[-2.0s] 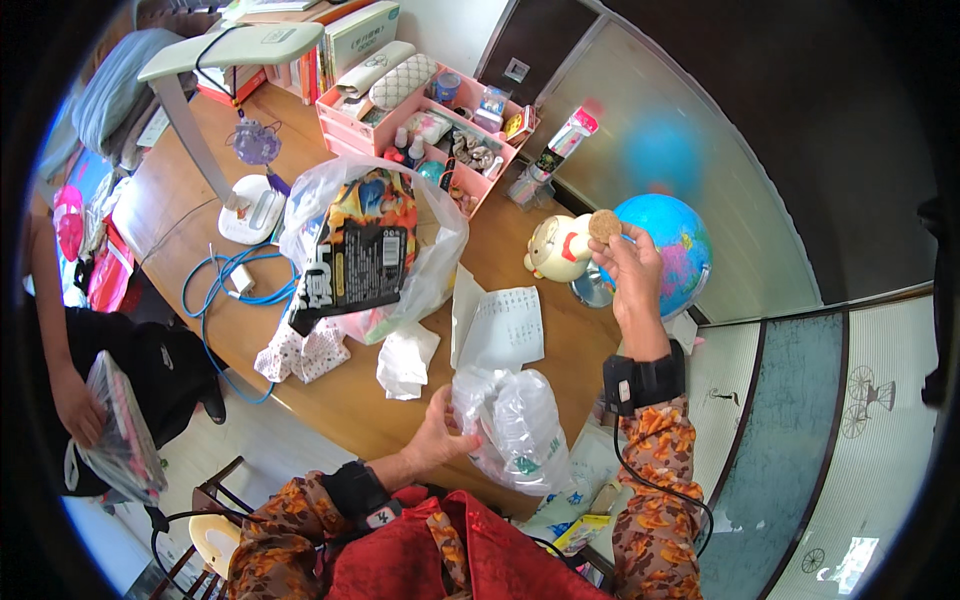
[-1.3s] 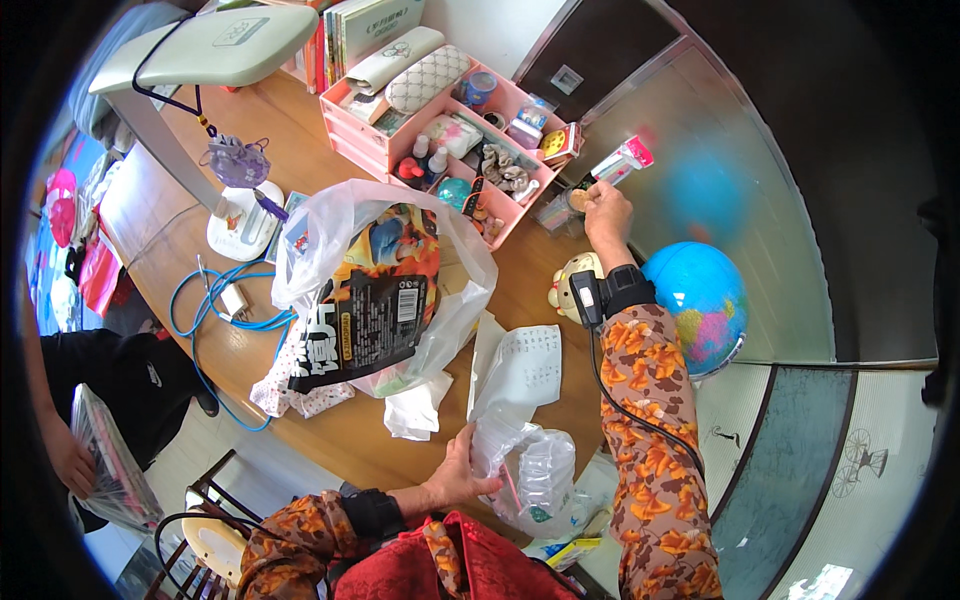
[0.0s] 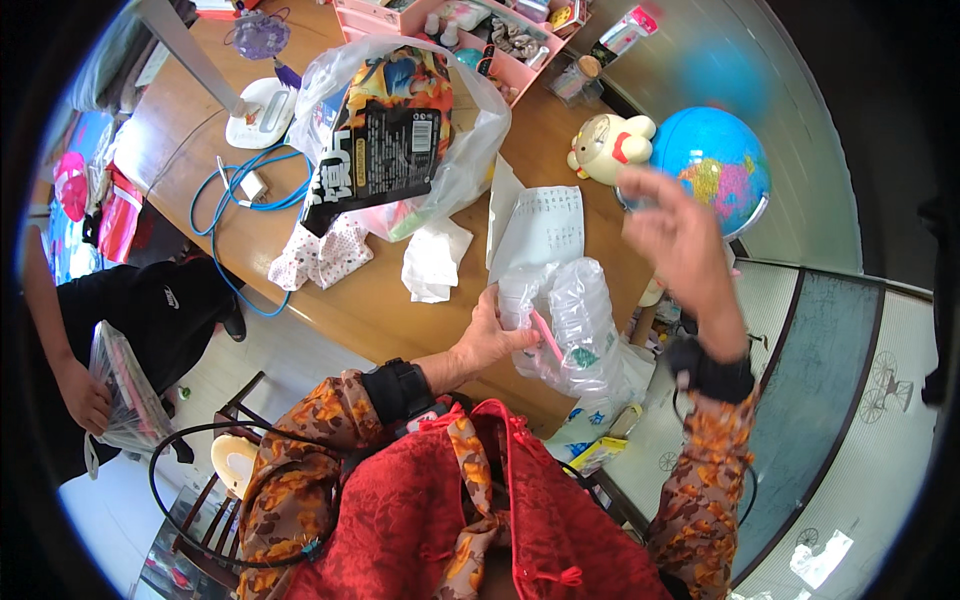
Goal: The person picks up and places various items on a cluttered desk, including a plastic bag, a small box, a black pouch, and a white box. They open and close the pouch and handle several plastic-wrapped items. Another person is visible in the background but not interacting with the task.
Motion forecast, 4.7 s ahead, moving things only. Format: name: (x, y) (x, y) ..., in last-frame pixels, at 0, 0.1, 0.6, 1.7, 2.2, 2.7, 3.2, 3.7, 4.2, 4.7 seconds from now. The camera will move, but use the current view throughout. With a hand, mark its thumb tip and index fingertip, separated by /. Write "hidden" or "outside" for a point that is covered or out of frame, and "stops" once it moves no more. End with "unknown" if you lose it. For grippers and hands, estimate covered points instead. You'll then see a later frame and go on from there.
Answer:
clear air-cushion plastic bag: (559, 322) (557, 320) (569, 328) (225, 195) (229, 200) (229, 200) hidden hidden hidden hidden
black zippered pouch: hidden (700, 299) (700, 299) (700, 299) (700, 299) (700, 299) (692, 296) (676, 348) (652, 375) (576, 361)
left hand: (540, 336)/(503, 289) (541, 336)/(501, 287) (518, 351)/(488, 278) (193, 234)/(214, 229) (209, 246)/(217, 255) (305, 289)/(312, 307) (369, 341)/(369, 348) (391, 338)/(393, 342) (478, 329)/(482, 328) (541, 356)/(525, 326)
right hand: (619, 232)/(624, 170) (587, 344)/(614, 248) (620, 370)/(634, 296) (498, 355)/(494, 340) (550, 354)/(546, 346) (669, 326)/(661, 323) (703, 311)/(677, 301) (671, 379)/(664, 360) (632, 389)/(653, 340) (569, 368)/(601, 337)

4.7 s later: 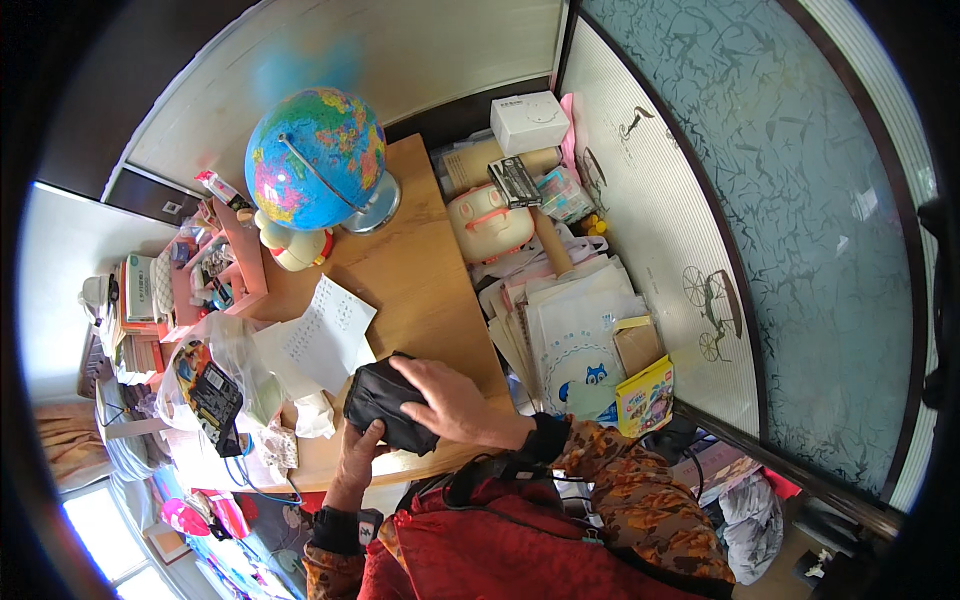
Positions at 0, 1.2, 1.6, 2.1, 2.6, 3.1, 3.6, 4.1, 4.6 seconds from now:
black zippered pouch: (391, 405) (399, 412) (399, 408) (392, 385) (394, 364) (393, 355) (393, 360) (393, 363) (369, 371)
flat black marker box: (514, 181) (514, 181) (514, 181) (514, 181) (514, 181) (522, 206) (536, 252) (488, 316) (458, 386)
left hand: (379, 420)/(376, 400) (377, 432)/(382, 404) (375, 430)/(383, 402) (366, 406)/(366, 372) (392, 381)/(351, 337) (414, 377)/(372, 333) (412, 376)/(372, 332) (409, 374)/(377, 329) (407, 409)/(411, 394)
right hand: (405, 410)/(399, 365) (438, 452)/(418, 380) (442, 445)/(426, 372) (426, 427)/(421, 357) (497, 232)/(520, 209) (526, 231)/(545, 213) (542, 285)/(531, 264) (527, 350)/(499, 311) (494, 425)/(486, 343)

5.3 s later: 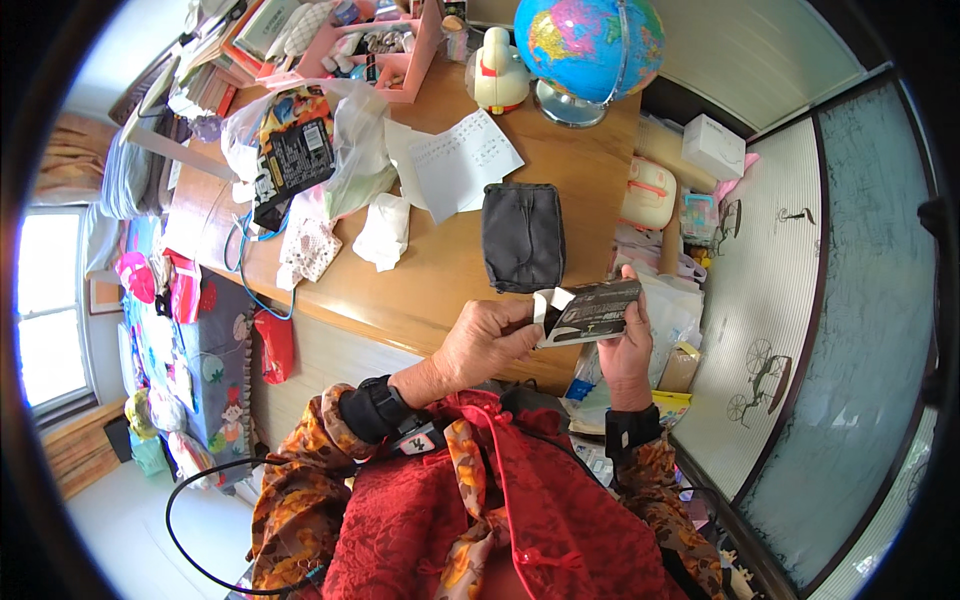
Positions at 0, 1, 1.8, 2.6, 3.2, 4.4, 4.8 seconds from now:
black zippered pouch: (523, 235) (523, 235) (523, 235) (486, 216) (491, 212) (479, 214) (479, 216)
flat black marker box: (588, 312) (559, 325) (440, 308) (429, 299) stops
cream case with pink trim: (646, 193) (646, 193) (646, 193) (646, 193) (646, 193) (681, 226) (677, 279)
left hand: (538, 329)/(544, 326) (513, 333)/(518, 337) (405, 304)/(408, 301) (454, 243)/(420, 192) (474, 243)/(444, 181) (474, 241)/(448, 180) (469, 244)/(449, 191)
right hand: (634, 297)/(627, 268) (611, 307)/(601, 278) (545, 318)/(570, 280) (498, 277)/(510, 241) (644, 209)/(654, 193) (702, 228)/(703, 234) (732, 284)/(710, 274)

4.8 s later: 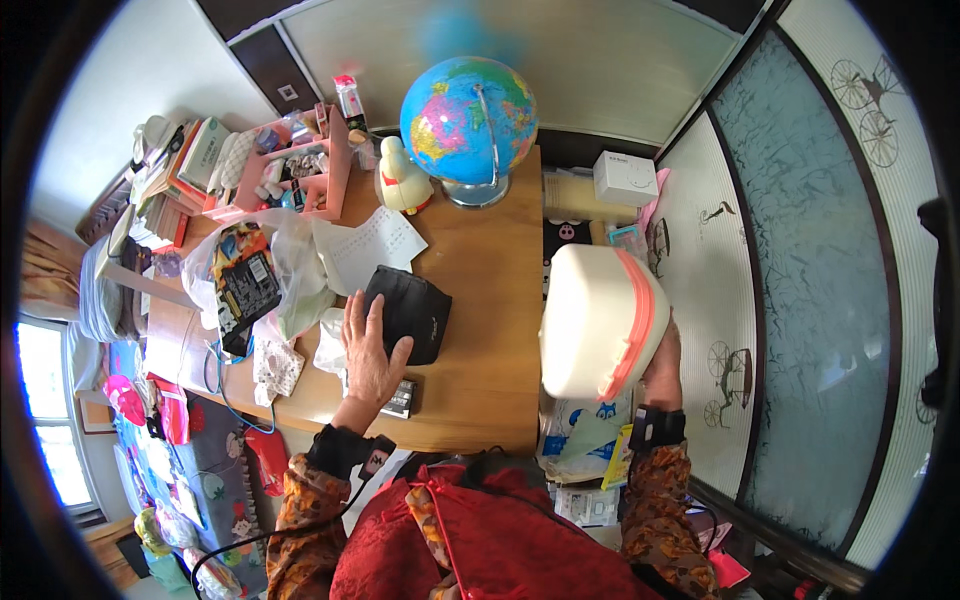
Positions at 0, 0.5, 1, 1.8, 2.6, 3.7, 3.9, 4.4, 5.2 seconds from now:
cream case with pink trim: (603, 321) (453, 419) (292, 427) (270, 389) stops
brown cardboard tube: (604, 278) (604, 278) (604, 278) (604, 278) (601, 263) (596, 297) stops
clear marker case with blue handle: (627, 240) (627, 240) (627, 240) (627, 240) (627, 240) (614, 242) (612, 244) (637, 253) (432, 405)
left hand: (405, 342)/(377, 300) (372, 447)/(375, 437) (308, 454)/(307, 432) (256, 439)/(277, 418) (347, 440)/(356, 439) (365, 453)/(369, 453) (370, 455)/(374, 457) (377, 451)/(382, 451) (378, 448)/(384, 439)
right hand: (664, 305)/(641, 302) (505, 362)/(490, 366) (301, 408)/(295, 403) (437, 388)/(431, 385) (602, 304)/(616, 290) (618, 262)/(635, 234) (616, 262)/(627, 234) (639, 263)/(651, 250) (455, 431)/(447, 376)

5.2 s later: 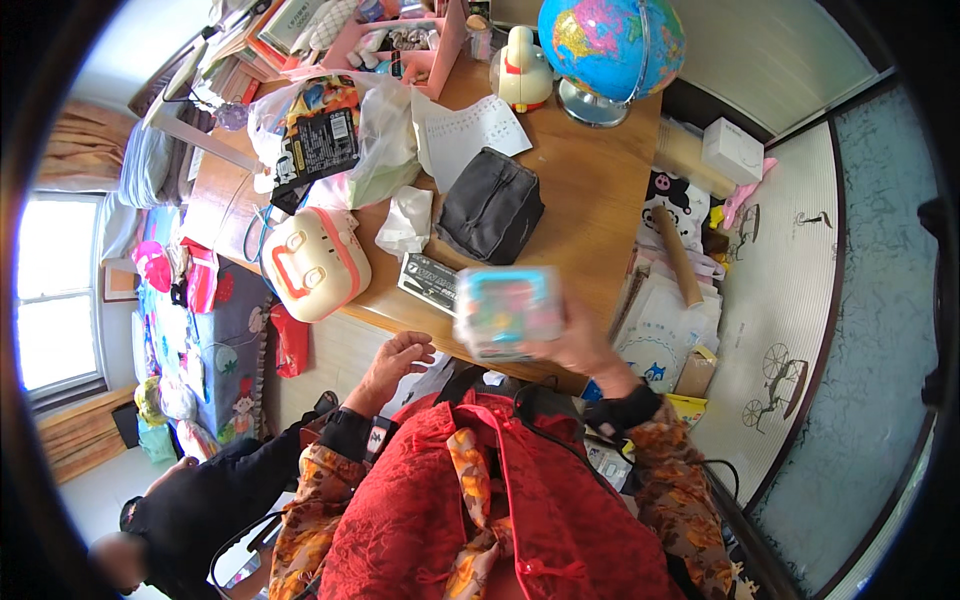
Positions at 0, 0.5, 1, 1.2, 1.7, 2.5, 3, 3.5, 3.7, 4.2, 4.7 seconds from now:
clear marker case with blue handle: (507, 312) (369, 266) (414, 201) (437, 175) stops
white cardboard box: (732, 151) (732, 151) (732, 151) (732, 151) (732, 151) (723, 157) (721, 224) (586, 306) (581, 326) (583, 340) (588, 350)
left hand: (421, 347)/(429, 339) (386, 307)/(370, 263) (399, 266)/(385, 232) (402, 273)/(395, 243) (396, 298)/(398, 283) (416, 324)/(420, 319) (448, 331)/(456, 320) (514, 311)/(543, 261) (524, 357)/(552, 290) (521, 375)/(552, 289) (518, 384)/(556, 292)
right hand: (522, 347)/(528, 285) (397, 300)/(406, 243) (486, 322)/(460, 292) (580, 323)/(562, 300) (724, 190)/(745, 176) (723, 186)/(738, 142) (705, 254)/(735, 233) (596, 337)/(593, 362) (587, 350)/(588, 386) (582, 370)/(594, 410) (601, 366)/(615, 412)

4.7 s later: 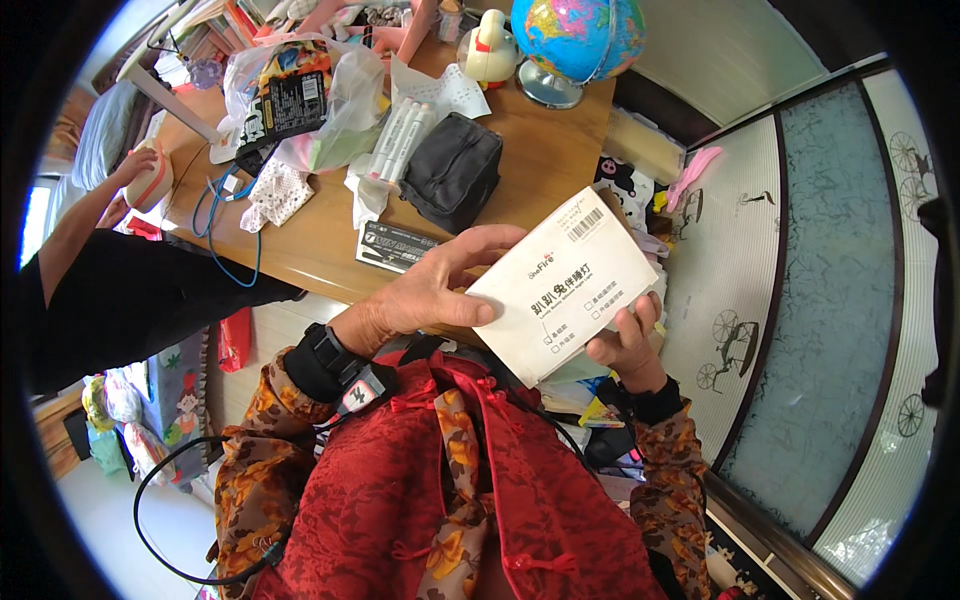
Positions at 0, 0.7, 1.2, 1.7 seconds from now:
white cardboard box: (561, 285) (354, 246) (300, 236) (296, 228)
left hand: (498, 314)/(525, 236) (287, 279)/(326, 242) (262, 263)/(284, 250) (275, 248)/(274, 248)
right hand: (564, 319)/(589, 349) (593, 296)/(629, 272) (598, 287)/(624, 257) (587, 277)/(603, 247)

